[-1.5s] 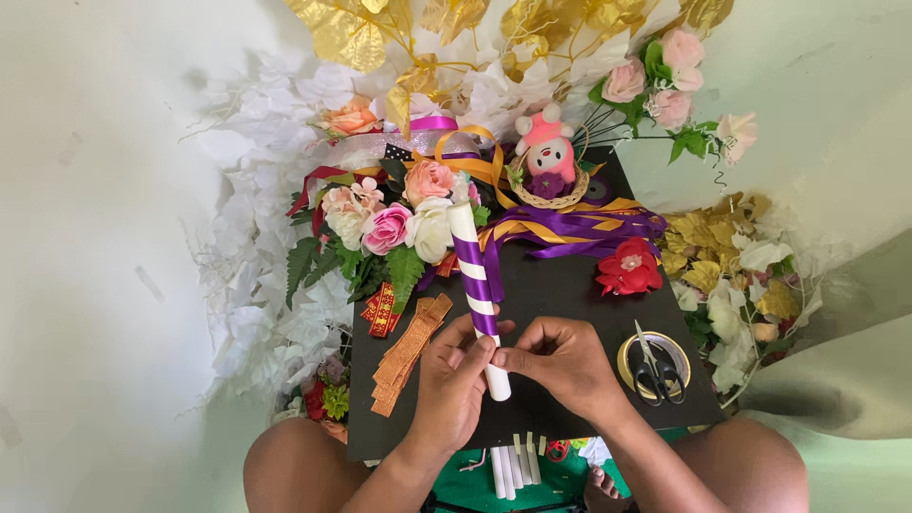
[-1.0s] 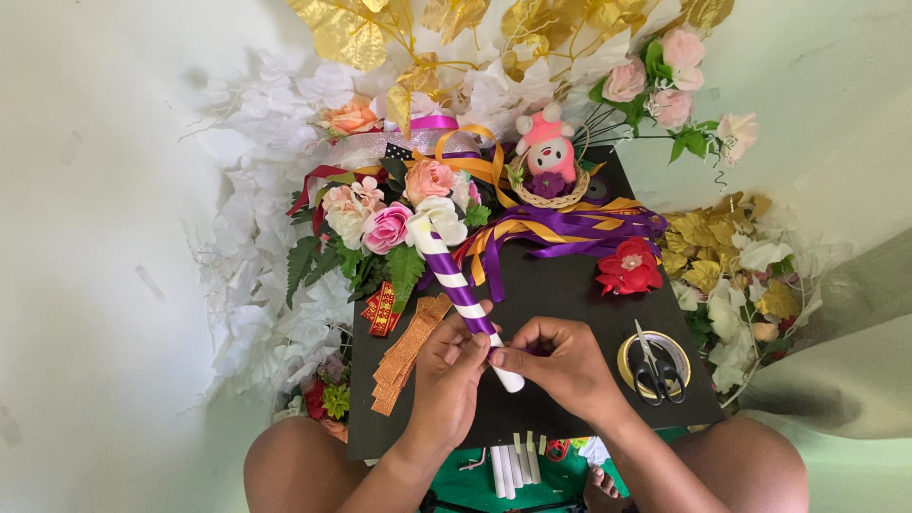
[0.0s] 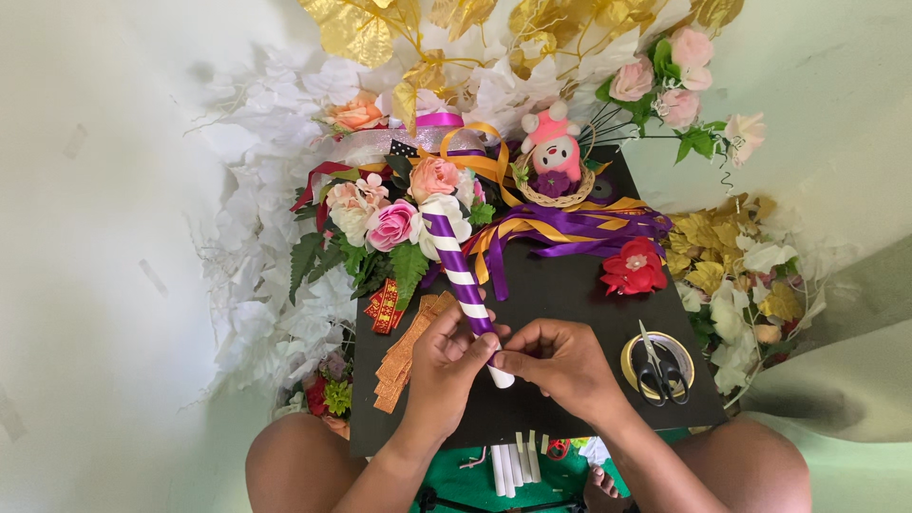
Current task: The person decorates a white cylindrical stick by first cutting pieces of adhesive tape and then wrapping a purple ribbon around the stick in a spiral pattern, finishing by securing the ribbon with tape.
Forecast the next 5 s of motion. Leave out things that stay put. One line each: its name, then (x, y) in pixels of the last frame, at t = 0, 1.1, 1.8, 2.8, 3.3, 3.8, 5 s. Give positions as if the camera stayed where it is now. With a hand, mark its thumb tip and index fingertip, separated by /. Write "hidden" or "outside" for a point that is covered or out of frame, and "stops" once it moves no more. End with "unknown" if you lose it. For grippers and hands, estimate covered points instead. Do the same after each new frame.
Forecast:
white cylindrical stick: (466, 292) (463, 286) (454, 291) (467, 283) (475, 283) (451, 285) (442, 279)
purple satin ribbon: (466, 292) (466, 296) (458, 299) (470, 293) (478, 293) (454, 291) (446, 285)
left hand: (496, 337)/(487, 295) (475, 328)/(478, 309) (490, 335)/(480, 292) (497, 368)/(503, 322) (506, 375)/(507, 320) (501, 360)/(497, 305) (486, 352)/(486, 298)
right hand: (494, 356)/(508, 361) (496, 362)/(500, 361) (500, 362)/(504, 362) (504, 367)/(497, 359) (510, 371)/(500, 357) (522, 347)/(497, 342) (551, 433)/(549, 431)

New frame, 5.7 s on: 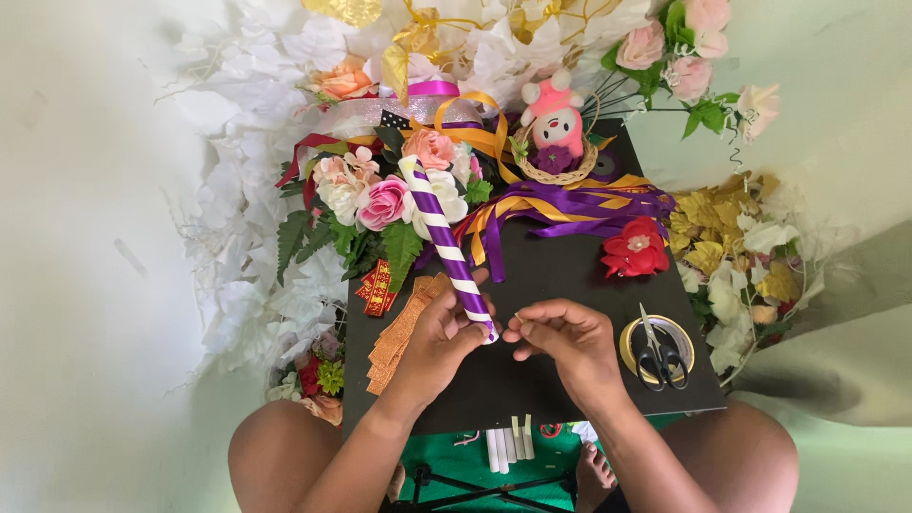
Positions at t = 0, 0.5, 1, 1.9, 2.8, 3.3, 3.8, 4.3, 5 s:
white cylindrical stick: (449, 252) (464, 255) (485, 264) (493, 271) (489, 275) (486, 277) (463, 276) stops
purple satin ribbon: (452, 261) (465, 262) (487, 272) (495, 276) (489, 279) (486, 278) (463, 276) stops
small strip of adhesive tape: (509, 326) (510, 332) (521, 349) (522, 357) (515, 365) (519, 368) (514, 362) stops
left hand: (486, 333)/(485, 279) (498, 335)/(498, 283) (511, 354)/(514, 297) (520, 361)/(524, 301) (509, 368)/(524, 313) (511, 372)/(526, 311) (511, 363)/(518, 296) stops
right hand: (525, 329)/(519, 316) (525, 334)/(517, 324) (525, 353)/(523, 305) (524, 358)/(523, 313) (514, 367)/(525, 306) (522, 363)/(520, 305) (513, 354)/(514, 295) (519, 358)/(506, 300) (519, 357)/(512, 286)

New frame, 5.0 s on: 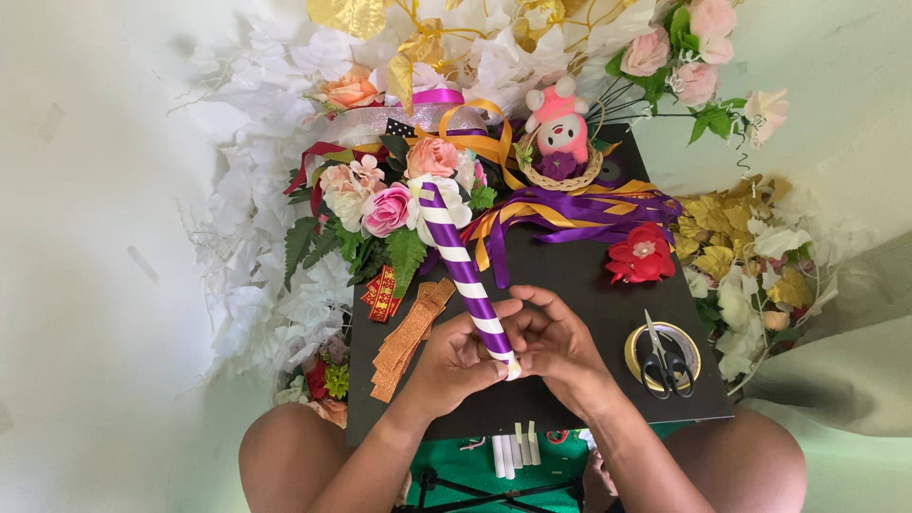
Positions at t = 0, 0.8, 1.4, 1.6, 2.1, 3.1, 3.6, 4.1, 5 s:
white cylindrical stick: (467, 279) (507, 285) (549, 320) (550, 321) (500, 285) (447, 268) (442, 274) (443, 280) (493, 285)
purple satin ribbon: (467, 279) (507, 292) (545, 323) (547, 323) (500, 291) (447, 268) (442, 274) (446, 282) (492, 291)
left hand: (506, 371)/(516, 307) (515, 376)/(527, 356) (492, 381)/(521, 340) (488, 379)/(517, 335) (516, 383)/(534, 328) (504, 342)/(498, 278) (501, 337)/(485, 279) (505, 340)/(491, 282) (495, 354)/(494, 316)
right hand: (521, 363)/(514, 291) (551, 335)/(552, 273) (605, 286)/(605, 267) (610, 283)/(609, 276) (635, 285)/(608, 272) (517, 336)/(513, 334) (517, 336)/(513, 334) (517, 338)/(523, 339) (538, 313)/(534, 301)

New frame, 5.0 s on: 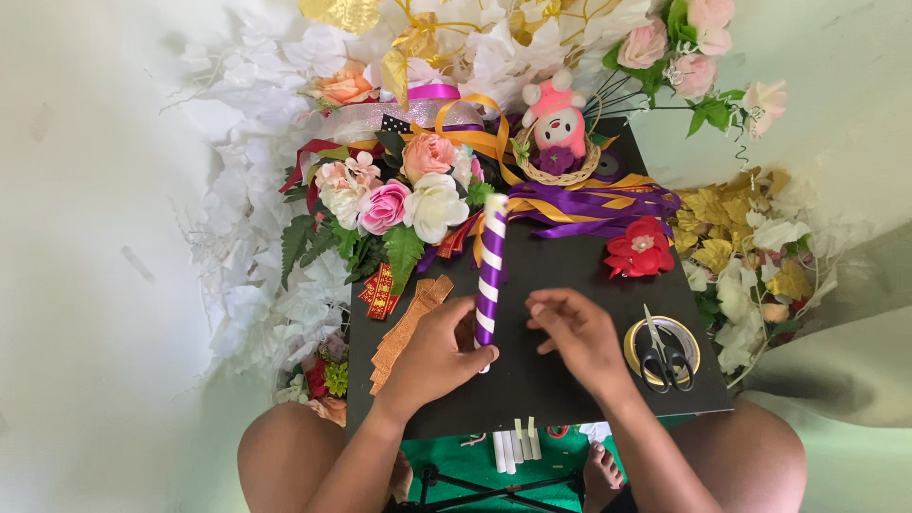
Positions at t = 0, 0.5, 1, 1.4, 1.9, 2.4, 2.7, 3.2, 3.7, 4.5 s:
white cylindrical stick: (490, 282) (524, 324) (527, 331) (516, 340) stops
purple satin ribbon: (489, 288) (522, 327) (524, 333) (510, 341) stops
golden yellow satin ribbon: hidden (540, 211) (540, 211) (540, 211) (539, 207) (562, 78) (512, 280) (476, 320) (497, 359) (511, 394)
small strip of adhesive tape: (530, 426) (530, 426) (530, 426) (530, 426) (530, 426) (530, 426) (530, 426) (530, 426) (531, 427) (547, 281)
left hand: (493, 351)/(491, 314) (475, 375)/(490, 343) (487, 383)/(495, 326) (508, 368)/(498, 309) (498, 334)/(500, 313) (493, 327)/(495, 311) (437, 305)/(487, 278) (434, 284)/(448, 274) (467, 299)/(482, 285) (482, 320)/(495, 307)
right hand: (536, 310)/(532, 297) (664, 281)/(661, 271) (675, 278)/(670, 274) (638, 270)/(647, 243) (548, 216)/(556, 223) (575, 66)/(572, 73) (508, 256)/(485, 257) (551, 319)/(560, 290) (532, 443)/(533, 425) (556, 300)/(552, 286)

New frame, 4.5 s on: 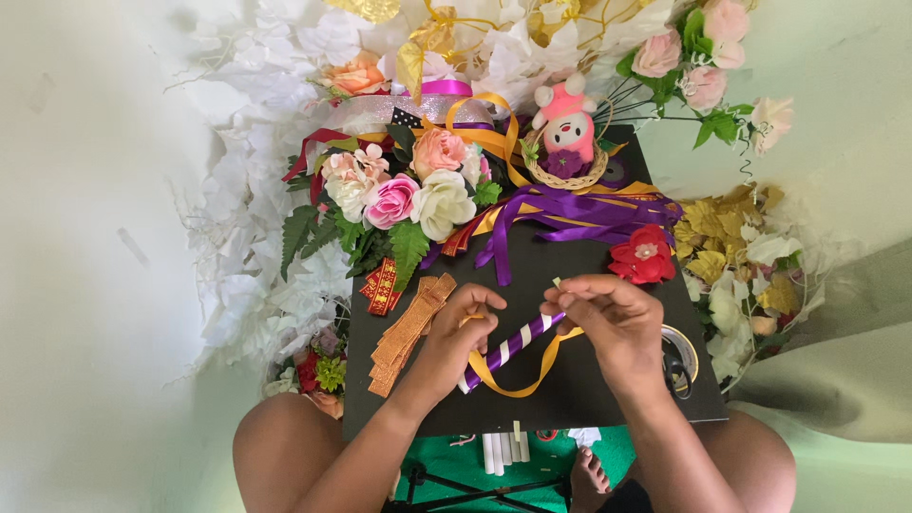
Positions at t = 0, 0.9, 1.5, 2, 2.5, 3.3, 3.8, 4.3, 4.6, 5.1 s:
white cylindrical stick: (517, 342) (517, 342) (517, 342) (517, 342) (517, 342) (517, 342) (517, 342) (517, 342) (528, 333) (510, 311)
purple satin ribbon: (514, 343) (514, 343) (514, 343) (514, 343) (514, 343) (514, 343) (514, 343) (514, 343) (527, 334) (512, 312)
golden yellow satin ribbon: (519, 393) (526, 396) (522, 398) (520, 402) (519, 402) (517, 395) (520, 389) (511, 369) (611, 311) (650, 365)
small strip of adhesive tape: (557, 282) (543, 322) (532, 342) (529, 347) (526, 349) (512, 336) (503, 302) (540, 270) (756, 262) (705, 284)
left hand: (489, 318)/(502, 306) (514, 331)/(520, 325) (521, 333)/(530, 335) (524, 346)/(536, 351) (522, 348)/(534, 356) (508, 339)/(509, 341) (495, 311)/(504, 322) (477, 304)/(491, 263) (536, 352)/(521, 308) (513, 313)/(530, 290)
right hand: (565, 301)/(562, 288) (551, 324)/(545, 317) (546, 342)/(532, 303) (542, 349)/(533, 316) (540, 353)/(528, 321) (552, 315)/(548, 287) (528, 326)/(522, 311) (529, 312)/(536, 290) (721, 295)/(720, 296) (693, 310)/(688, 297)

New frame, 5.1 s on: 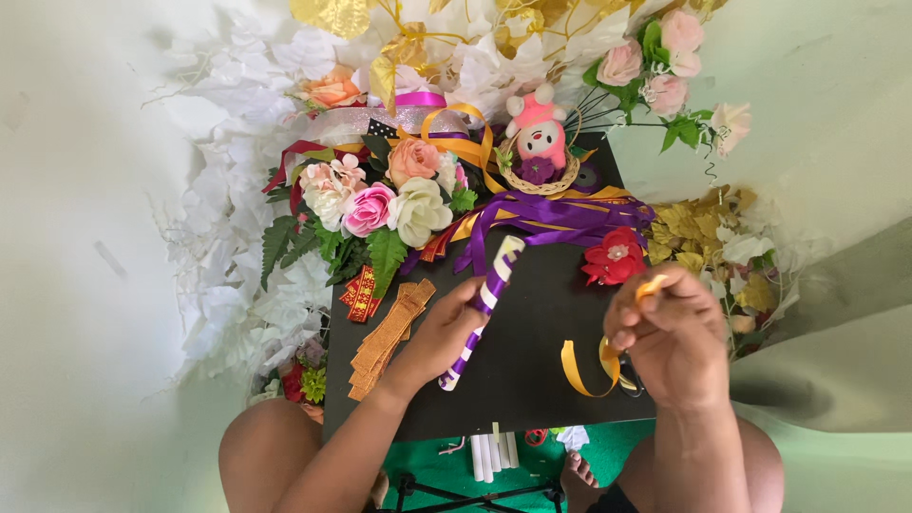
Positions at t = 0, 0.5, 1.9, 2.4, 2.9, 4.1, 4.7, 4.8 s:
white cylindrical stick: (482, 312) (464, 311) (493, 339) (491, 341) (492, 345) (493, 351) stops
purple satin ribbon: (482, 312) (459, 312) (491, 344) (489, 345) (490, 349) (492, 356) stops
golden yellow satin ribbon: (604, 356) (554, 350) (502, 302) (494, 295) (495, 301) (488, 312) stops
small strip of adhesive tape: (661, 279) (518, 285) (486, 285) (480, 284) (478, 288) hidden hidden hidden
left hand: (486, 314)/(503, 291) (472, 302)/(484, 279) (493, 317)/(495, 255) (485, 295)/(486, 248) (482, 293)/(495, 261) (476, 294)/(494, 273) stops
right hand: (652, 305)/(646, 292) (533, 306)/(528, 297) (494, 305)/(505, 299) (494, 304)/(507, 297) (493, 304)/(505, 299) (491, 319)/(504, 312) (486, 324)/(500, 315) (485, 324)/(499, 315)

